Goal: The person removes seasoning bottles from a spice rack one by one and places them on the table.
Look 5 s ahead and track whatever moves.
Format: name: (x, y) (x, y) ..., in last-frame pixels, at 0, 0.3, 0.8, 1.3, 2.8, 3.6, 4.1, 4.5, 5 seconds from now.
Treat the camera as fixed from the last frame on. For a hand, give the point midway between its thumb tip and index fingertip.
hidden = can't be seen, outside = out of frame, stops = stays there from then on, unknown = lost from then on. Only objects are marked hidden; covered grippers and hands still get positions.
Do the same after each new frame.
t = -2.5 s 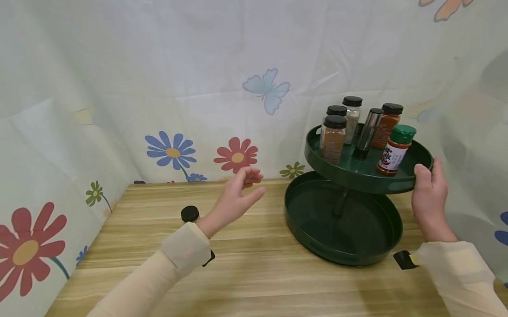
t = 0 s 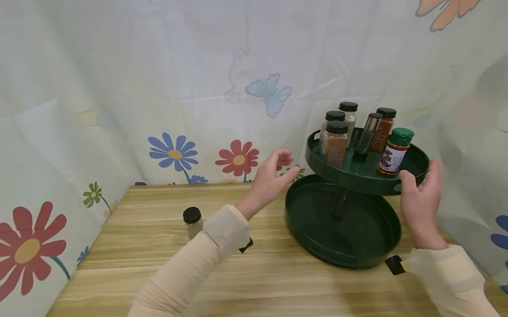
left hand: (298, 161) (302, 158) (313, 155) (322, 151) (338, 148) (341, 152) stops

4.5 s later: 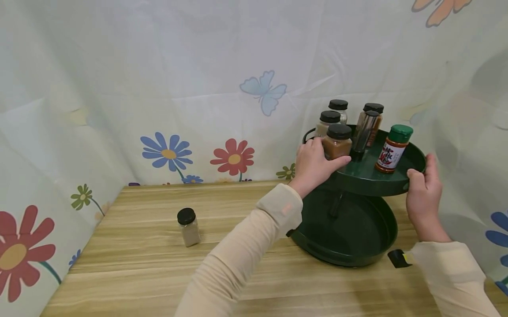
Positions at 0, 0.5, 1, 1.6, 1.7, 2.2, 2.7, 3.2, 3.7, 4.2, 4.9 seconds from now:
black-capped jar of brown spice: (337, 144) (339, 144) (340, 139) (331, 132) (329, 131) (322, 136) (304, 146) (287, 161) (271, 173) (260, 183) (246, 197)
left hand: (338, 152) (339, 149) (343, 143) (336, 137) (334, 136) (326, 139) (311, 145) (295, 160) (280, 171) (268, 182) (254, 193)

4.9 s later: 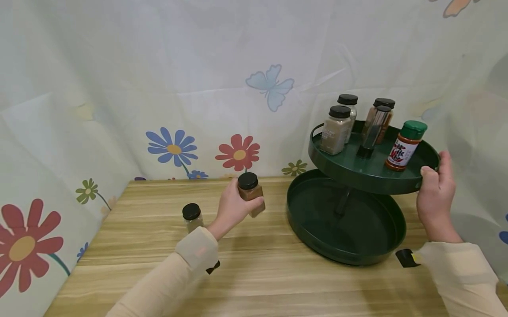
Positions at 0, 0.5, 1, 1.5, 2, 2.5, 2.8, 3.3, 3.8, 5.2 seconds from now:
black-capped jar of brown spice: (251, 194) (243, 199) (237, 205) (235, 210) (233, 215) (232, 218) (233, 219) (233, 221) (232, 222) (228, 224)
left hand: (260, 190) (251, 195) (244, 200) (242, 206) (239, 210) (238, 213) (239, 215) (238, 217) (238, 208) (240, 210)

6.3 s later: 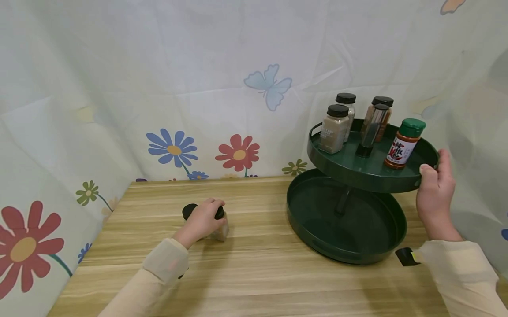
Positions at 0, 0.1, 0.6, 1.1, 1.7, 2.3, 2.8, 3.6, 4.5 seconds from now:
black-capped jar of brown spice: (219, 224) (219, 224) (220, 238) stops
left hand: (232, 210) (232, 210) (234, 201) (245, 192) (248, 194) (245, 197) (247, 198) (253, 198) (261, 192)
right hand: (434, 157) (434, 157) (434, 156) (434, 156) (436, 156) (410, 163) (380, 173) (399, 173) (415, 168)

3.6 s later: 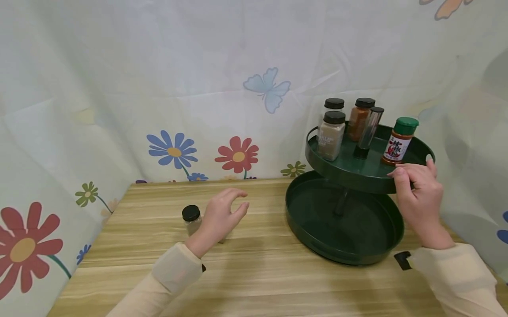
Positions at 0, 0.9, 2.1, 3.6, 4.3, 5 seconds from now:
left hand: (252, 198) (261, 192) (267, 186) (294, 157) (309, 151) (317, 143)
right hand: (395, 171) (411, 167) (422, 160) stops

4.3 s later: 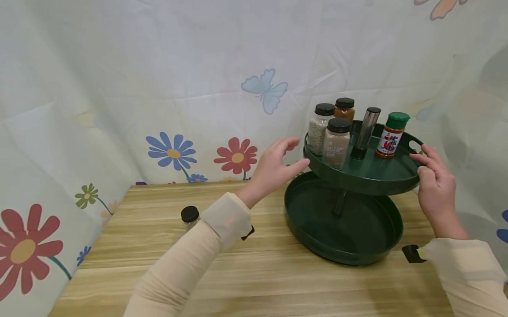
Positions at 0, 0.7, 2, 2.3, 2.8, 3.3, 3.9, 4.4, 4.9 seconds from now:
left hand: (306, 151) (314, 144) (330, 138) (330, 139) (331, 141) (335, 142) (337, 144) stops

